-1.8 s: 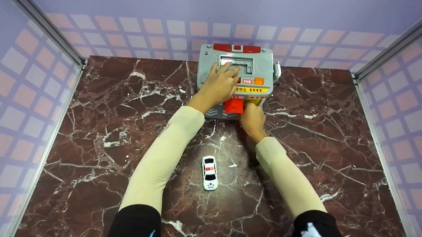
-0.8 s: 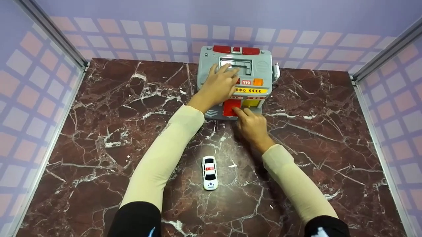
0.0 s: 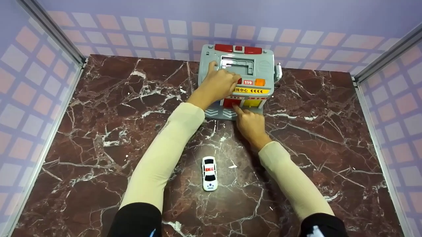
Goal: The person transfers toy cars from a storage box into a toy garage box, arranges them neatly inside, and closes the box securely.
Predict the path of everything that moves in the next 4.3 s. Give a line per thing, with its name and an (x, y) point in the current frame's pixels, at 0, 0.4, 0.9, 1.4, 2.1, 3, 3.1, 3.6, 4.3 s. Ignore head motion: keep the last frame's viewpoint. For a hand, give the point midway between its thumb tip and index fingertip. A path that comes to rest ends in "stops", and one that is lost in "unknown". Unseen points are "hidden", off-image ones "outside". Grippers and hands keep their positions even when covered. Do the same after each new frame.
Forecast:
white toy police car: (210, 174) (210, 174) (210, 174) (210, 174) (209, 174) (207, 161) (207, 160) (209, 153) (214, 142)
left hand: (236, 78) (236, 69) (235, 70) (228, 75) (216, 75) stops
right hand: (235, 106) (234, 106) (236, 107) (213, 135) (204, 165) (208, 149) (208, 149) (212, 144) (216, 138)

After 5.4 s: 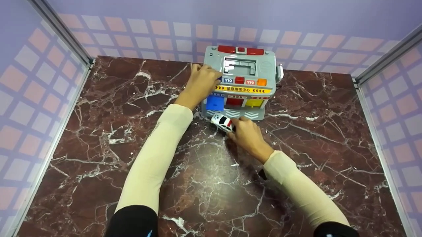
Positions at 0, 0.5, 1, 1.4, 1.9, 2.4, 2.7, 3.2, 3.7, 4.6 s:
white toy police car: (224, 123) (223, 121) (222, 118) (222, 117) (220, 116) (220, 115) (219, 116) (216, 116) stops
right hand: (228, 125) (228, 123) (227, 121) (226, 121) (225, 120) (222, 119) (221, 119) (218, 117) (217, 115) (215, 113)

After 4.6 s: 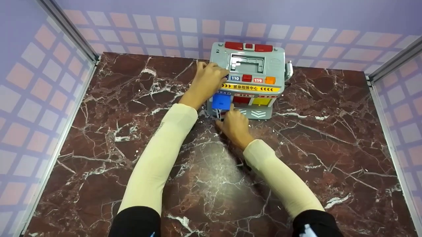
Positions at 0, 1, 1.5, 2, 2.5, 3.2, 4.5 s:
right hand: (221, 112) (219, 107) (220, 105) (220, 107) (225, 106) (229, 107) (235, 103)

